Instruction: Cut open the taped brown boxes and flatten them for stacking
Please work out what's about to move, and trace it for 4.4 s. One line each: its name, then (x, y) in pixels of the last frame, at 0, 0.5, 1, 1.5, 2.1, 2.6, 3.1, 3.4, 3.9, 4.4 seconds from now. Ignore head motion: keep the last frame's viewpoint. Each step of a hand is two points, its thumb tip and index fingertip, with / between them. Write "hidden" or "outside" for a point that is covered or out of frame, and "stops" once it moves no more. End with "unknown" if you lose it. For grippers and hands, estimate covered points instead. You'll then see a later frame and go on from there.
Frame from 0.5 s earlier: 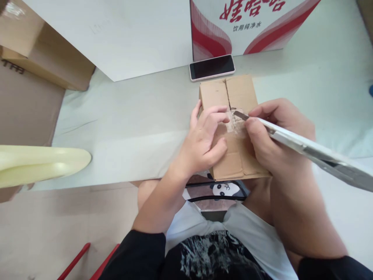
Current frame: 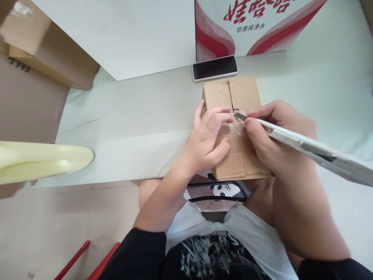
small brown cardboard box: (238, 127) (237, 127) (237, 128) (236, 128) (221, 116) (205, 110) (231, 98) (229, 100) (222, 94) (217, 96)
white utility knife: (306, 146) (304, 149) (305, 151) (309, 153) (298, 137) (260, 143) (325, 147) (318, 145) (271, 153) (263, 151)
left hand: (223, 139)/(234, 124) (224, 140)/(234, 125) (223, 140)/(233, 126) (221, 139)/(230, 125) (208, 126)/(204, 112) (184, 111)/(179, 107) (198, 117)/(196, 114) (198, 114)/(196, 113) (203, 124)/(202, 101) (212, 134)/(203, 102)
right hand: (244, 122)/(247, 122) (246, 126)/(249, 128) (247, 128)/(251, 132) (260, 138)/(261, 145) (272, 109)/(271, 108) (232, 131)/(238, 125) (282, 125)/(291, 116) (278, 125)/(291, 113) (233, 142)/(241, 130) (232, 133)/(243, 126)

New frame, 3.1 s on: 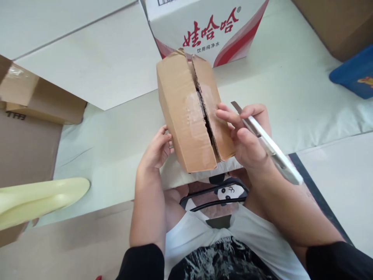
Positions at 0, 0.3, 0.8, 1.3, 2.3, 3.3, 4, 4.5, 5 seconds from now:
small brown cardboard box: (195, 113) (195, 114) (186, 111) (182, 113) (201, 120) (228, 133) stops
white utility knife: (268, 144) (266, 142) (238, 154) (231, 154) (254, 151) (285, 134) (285, 135) (284, 134) (293, 149)
left hand: (175, 133)/(176, 129) (174, 129)/(176, 128) (175, 139)/(174, 119) (186, 146)/(175, 119) (210, 153)/(200, 131) (234, 166)/(225, 142) (234, 166)/(226, 141) (233, 167)/(226, 141) (233, 167)/(208, 129)
right hand: (232, 131)/(240, 121) (231, 131)/(241, 118) (205, 150)/(210, 138) (203, 143)/(210, 135) (224, 127)/(225, 126) (243, 127)/(238, 123) (236, 125)/(239, 125) (238, 129)/(240, 131) (244, 121)/(245, 122)

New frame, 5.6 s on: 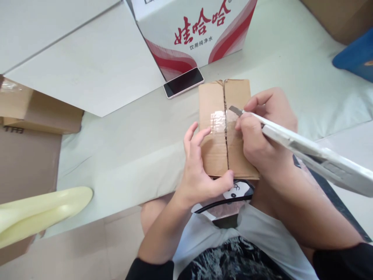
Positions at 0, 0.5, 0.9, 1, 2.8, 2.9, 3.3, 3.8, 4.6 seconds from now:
small brown cardboard box: (227, 129) (227, 128) (223, 127) (213, 125) (181, 100) (182, 102) (191, 105) (195, 102) (199, 109)
white utility knife: (303, 148) (293, 150) (307, 131) (314, 126) (248, 133) (249, 133) (253, 133) (259, 132) (285, 120)
left hand: (232, 174)/(211, 130) (236, 177)/(216, 134) (227, 182)/(222, 148) (214, 174)/(207, 144) (167, 134)/(168, 130) (169, 135)/(170, 131) (175, 136)/(176, 132) (150, 132)/(163, 123) (156, 136)/(168, 127)
right hand: (241, 115)/(246, 118) (240, 108)/(246, 110) (273, 93)/(269, 98) (291, 83)/(280, 95) (216, 126)/(231, 116) unknown

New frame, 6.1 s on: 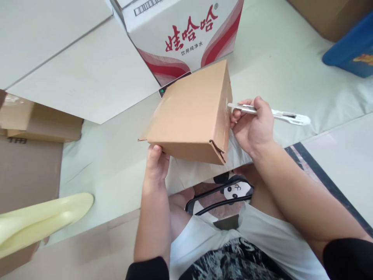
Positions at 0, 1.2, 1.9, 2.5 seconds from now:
small brown cardboard box: (189, 114) (193, 114) (176, 114) (163, 117)
white utility knife: (270, 114) (269, 115) (285, 112) (248, 147)
left hand: (153, 145)/(164, 133) (157, 144)/(168, 134) (140, 135)/(144, 133) (144, 141)/(143, 140)
right hand: (263, 85)/(242, 108) (262, 88)/(243, 107) (240, 126)/(245, 118) (210, 148)/(201, 144)

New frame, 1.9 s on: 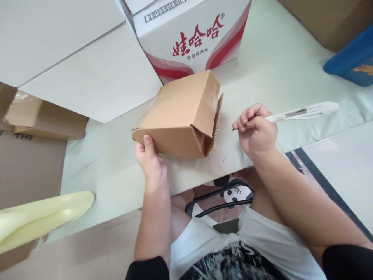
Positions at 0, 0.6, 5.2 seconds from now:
small brown cardboard box: (181, 115) (169, 118) (188, 159)
white utility knife: (288, 116) (251, 150) (238, 120)
right hand: (244, 128)/(249, 121) (214, 149)/(205, 145) (222, 126)/(225, 129)

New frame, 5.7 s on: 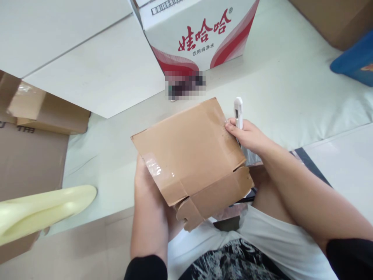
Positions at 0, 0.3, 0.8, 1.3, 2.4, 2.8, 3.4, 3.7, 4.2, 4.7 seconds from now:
small brown cardboard box: (191, 159) (192, 156) (198, 142) (190, 136) (184, 129) (181, 126) stops
white utility knife: (239, 121) (241, 118) (255, 108) (259, 108) (269, 116) (271, 114) (269, 114) (268, 114) (265, 116) (262, 118)
right hand: (220, 125)/(233, 133) (222, 121)/(232, 131) (231, 111)/(239, 124) (234, 112)/(234, 126) (239, 107)/(237, 118) (251, 98)/(239, 116) (240, 99)/(236, 117) (237, 102)/(235, 118) (229, 111)/(230, 124) (226, 115)/(229, 126)

